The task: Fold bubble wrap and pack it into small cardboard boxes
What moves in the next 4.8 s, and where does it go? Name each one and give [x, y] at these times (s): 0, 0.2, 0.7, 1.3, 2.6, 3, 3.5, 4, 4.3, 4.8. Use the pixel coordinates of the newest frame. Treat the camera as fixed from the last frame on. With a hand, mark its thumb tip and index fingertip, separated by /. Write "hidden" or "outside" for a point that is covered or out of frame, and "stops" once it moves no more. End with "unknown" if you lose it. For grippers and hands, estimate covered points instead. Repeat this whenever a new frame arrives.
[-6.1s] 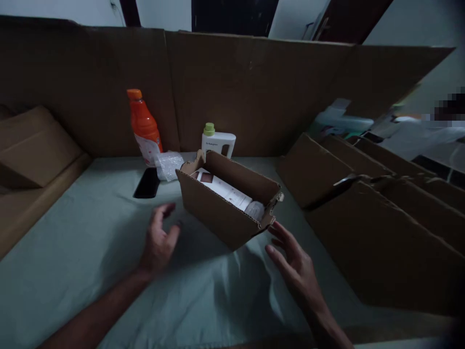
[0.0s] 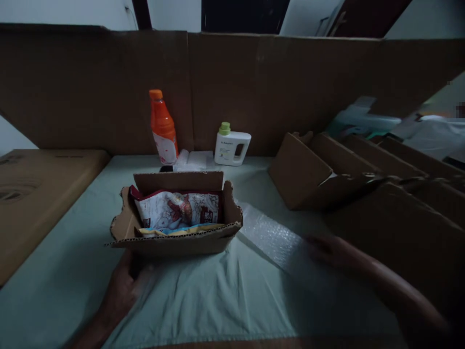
small cardboard box with snack packets: [178, 218] [179, 216] [203, 187] [209, 181] [213, 179] stops
long bubble wrap strip: [267, 231] [279, 256] [279, 256] [260, 256] [254, 257] [254, 257] [253, 260] [251, 265] [250, 264] [245, 277]
left hand: [149, 261]/[143, 240] [148, 259]/[140, 239] [177, 213]/[173, 202] [184, 210]/[178, 193] [238, 293]/[241, 296] [235, 279]/[238, 252] [236, 286]/[243, 265] [235, 298]/[246, 277] [233, 272]/[236, 254] [231, 287]/[238, 262]

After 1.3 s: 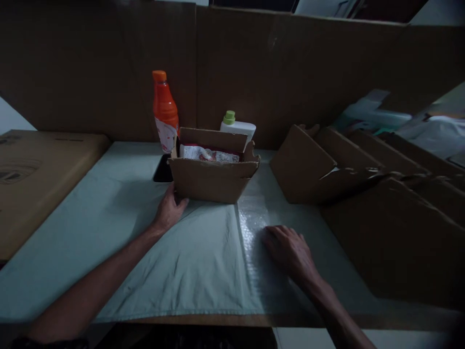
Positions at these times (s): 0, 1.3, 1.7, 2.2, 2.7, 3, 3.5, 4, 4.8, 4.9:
long bubble wrap strip: [258, 244] [254, 245] [254, 244] [253, 247] [250, 252] [249, 251] [244, 263] [245, 257] [245, 272] [249, 263]
left hand: [186, 198]/[180, 181] [235, 276]/[238, 279] [233, 264]/[237, 240] [234, 270]/[241, 251] [233, 280]/[245, 262] [232, 257]/[235, 241] [230, 270]/[238, 249] [230, 268]/[224, 242] [236, 283]/[240, 233] [225, 240]/[225, 198]
right hand: [267, 235]/[265, 230] [276, 283]/[269, 277] [260, 289]/[254, 274] [270, 283]/[264, 268] [263, 283]/[254, 270] [260, 281]/[256, 265] [263, 282]/[259, 265] [254, 266]/[249, 255] [249, 269]/[240, 255] [257, 251]/[252, 242]

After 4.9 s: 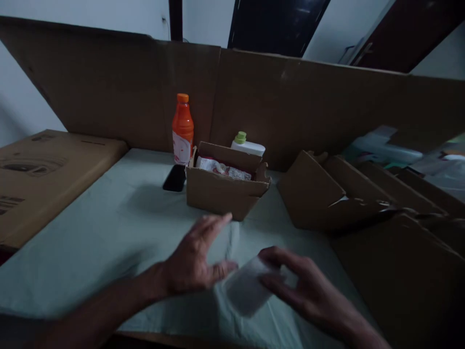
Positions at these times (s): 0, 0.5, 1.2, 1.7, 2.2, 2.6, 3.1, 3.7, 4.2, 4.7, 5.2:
small cardboard box with snack packets: [226, 183] [224, 180] [223, 179] [224, 182] [254, 177] [265, 224] [403, 304] [406, 287] [302, 236] stops
long bubble wrap strip: [252, 284] [235, 160] [218, 182] [227, 191] [238, 203] [254, 220] hidden hidden hidden hidden hidden
left hand: [229, 257]/[232, 214] [192, 191]/[203, 191] [193, 190]/[204, 188] [192, 193]/[185, 170] [217, 197]/[214, 172] [226, 244]/[223, 213] [331, 299]/[304, 247] [320, 316]/[327, 273] [214, 263]/[223, 258] [182, 185]/[174, 170] [172, 190]/[162, 174]
right hand: [261, 273]/[256, 263] [248, 161]/[249, 155] [223, 180]/[224, 180] [271, 205]/[277, 193] [264, 211]/[269, 204] [290, 282]/[300, 257] outside outside/[369, 346] [238, 276]/[228, 265] [194, 196]/[188, 183] [190, 183]/[191, 173]

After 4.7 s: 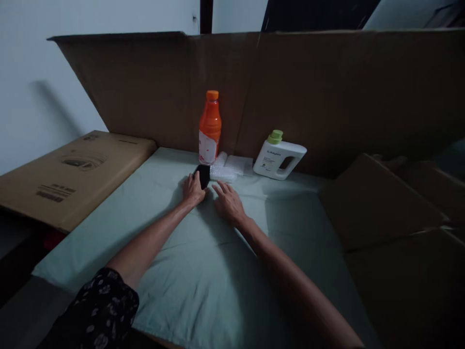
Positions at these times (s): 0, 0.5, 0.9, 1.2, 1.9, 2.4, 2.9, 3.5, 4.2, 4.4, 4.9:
black smartphone: [202, 175] [194, 182] [194, 182] [195, 182] [192, 183] [189, 183] [188, 182] [186, 182] [189, 181] stops
folded bubble wrap square: [224, 174] [224, 174] [224, 174] [224, 174] [224, 174] [223, 172] [221, 177] [238, 166] [229, 164] [229, 177] [229, 177]
left hand: [206, 188]/[198, 172] [195, 193]/[186, 176] [200, 185]/[191, 171] [200, 184]/[191, 170] [192, 198]/[181, 177] [194, 196]/[183, 178] [194, 195]/[181, 179] [190, 196]/[181, 180] stops
right hand: [217, 201]/[211, 187] [214, 186]/[215, 176] [215, 187]/[215, 177] [214, 186]/[214, 177] [215, 185]/[215, 177] [217, 185]/[216, 176] [219, 180]/[216, 179] [247, 181]/[249, 172] [228, 173]/[229, 166] [240, 197]/[240, 190] [244, 218]/[242, 210]

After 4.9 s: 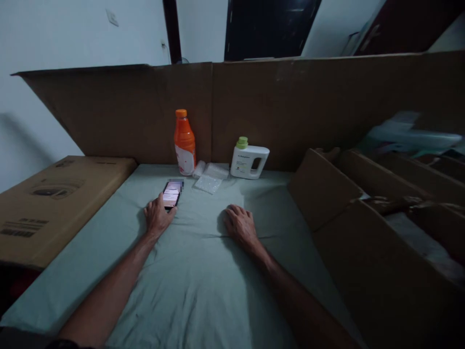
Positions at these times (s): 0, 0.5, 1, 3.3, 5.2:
small cardboard box with snack packets: [392, 267] [392, 267] [392, 267] outside outside
long bubble wrap strip: hidden hidden hidden [342, 314] [438, 264]
left hand: [174, 206]/[163, 193] [178, 203]/[165, 190] [198, 288]/[211, 264] [281, 328]/[277, 284] [328, 278]/[340, 260]
right hand: [226, 218]/[224, 212] [226, 220]/[224, 215] [213, 262]/[215, 240] outside [452, 286]/[430, 278]

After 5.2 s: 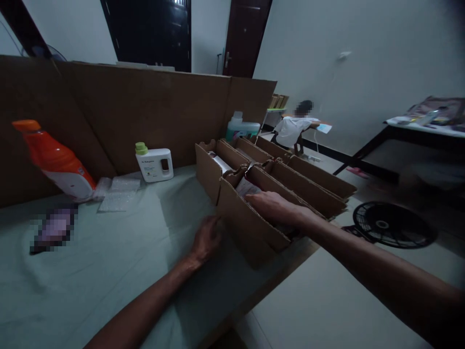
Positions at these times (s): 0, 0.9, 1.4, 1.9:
long bubble wrap strip: [251, 196] [219, 193] [199, 191] [197, 186]

